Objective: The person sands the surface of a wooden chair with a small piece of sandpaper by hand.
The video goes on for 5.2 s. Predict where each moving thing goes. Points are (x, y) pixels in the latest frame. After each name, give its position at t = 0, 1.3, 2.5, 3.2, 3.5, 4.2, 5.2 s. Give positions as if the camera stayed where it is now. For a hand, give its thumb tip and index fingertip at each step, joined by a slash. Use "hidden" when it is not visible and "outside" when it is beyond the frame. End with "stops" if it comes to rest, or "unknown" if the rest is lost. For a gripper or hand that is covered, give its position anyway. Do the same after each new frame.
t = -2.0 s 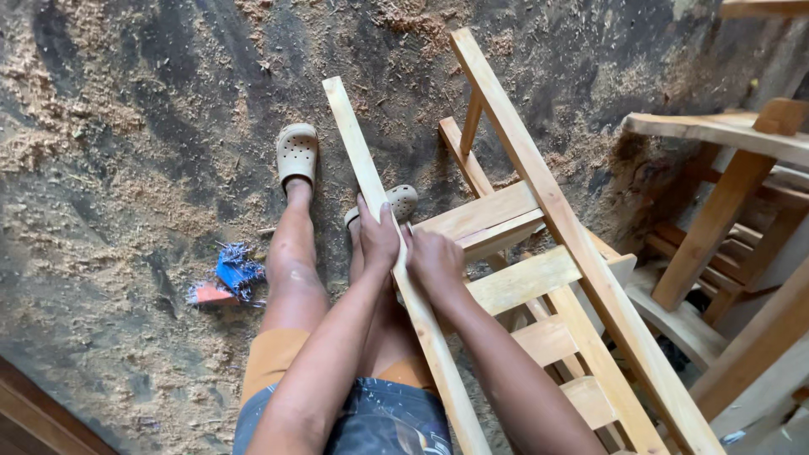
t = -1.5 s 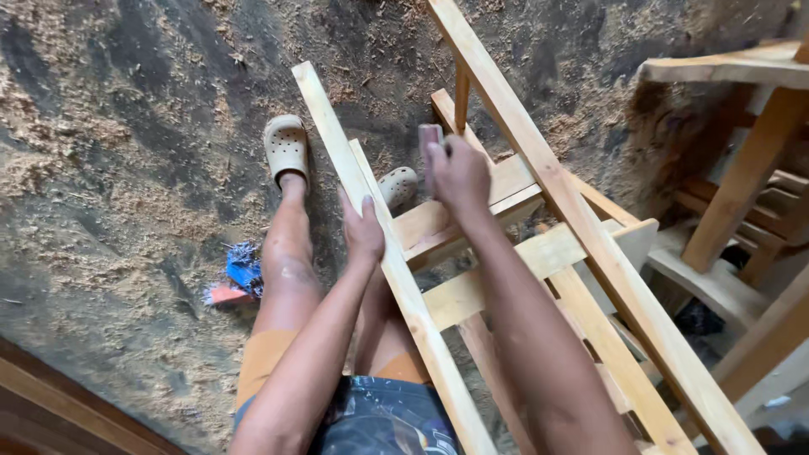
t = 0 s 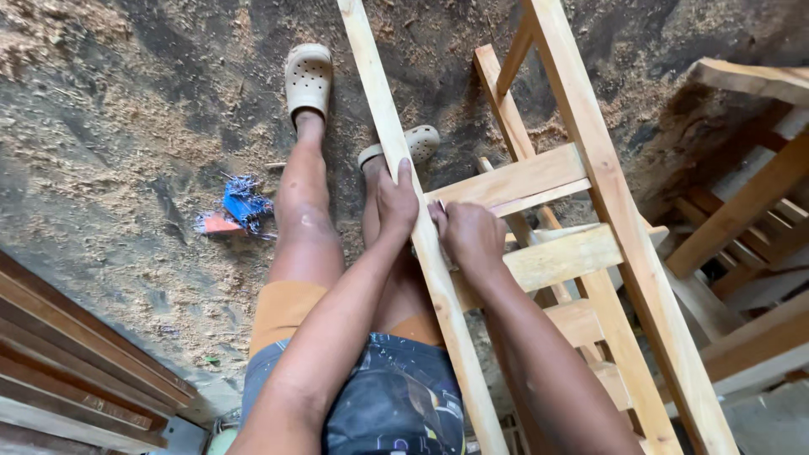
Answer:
small folded reddish sandpaper: (437, 212) (434, 219) (514, 171) (494, 167) (494, 168) (495, 170) (448, 269)
left hand: (403, 161)/(396, 167) (400, 161)/(394, 160) (435, 187)/(423, 182) (456, 272)/(452, 268) (454, 268)/(450, 262) (403, 152)/(388, 173) (398, 214)/(401, 221)
right hand: (432, 206)/(451, 226) (431, 209)/(443, 227) (525, 153)/(520, 176) (497, 157)/(501, 169) (497, 156)/(501, 168) (497, 159)/(502, 172) (447, 275)/(457, 288)

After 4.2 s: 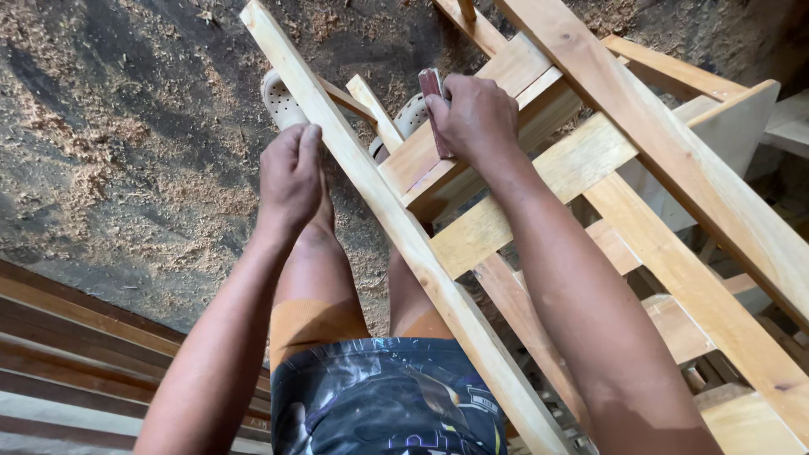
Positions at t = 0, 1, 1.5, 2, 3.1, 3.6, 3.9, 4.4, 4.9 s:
small folded reddish sandpaper: (436, 111) (401, 243) (389, 246) (409, 270) (409, 275) (388, 238) (397, 245) (383, 221) (468, 170)
left hand: (322, 137)/(322, 163) (369, 197)/(384, 200) (367, 201)/(381, 207) (366, 202)/(379, 208) (363, 204)/(374, 212) (365, 205)/(376, 212) (365, 203)/(377, 212) (365, 201)/(371, 207) (411, 244)/(398, 232)
right hand: (431, 98)/(448, 109) (400, 250)/(418, 259) (392, 257)/(406, 261) (409, 274)/(422, 278) (405, 271)/(421, 276) (395, 253)/(410, 263) (395, 255)/(411, 266) (382, 221)/(401, 232) (471, 147)/(484, 161)

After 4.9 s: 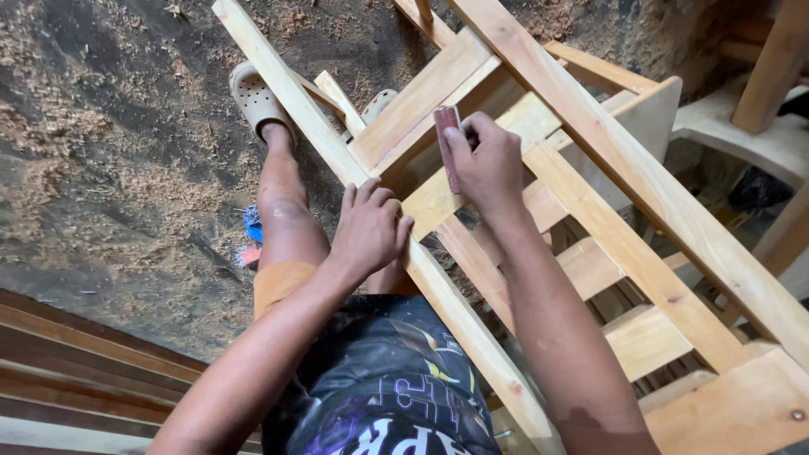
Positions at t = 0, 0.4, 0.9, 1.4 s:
small folded reddish sandpaper: (450, 147) (465, 147) (502, 216) (427, 257)
left hand: (408, 220)/(396, 212) (381, 211)/(375, 213) (371, 214)/(370, 174) (209, 100)/(199, 91)
right hand: (451, 127)/(462, 139) (470, 131)/(477, 144) (511, 204)/(506, 215) (440, 247)/(430, 251)

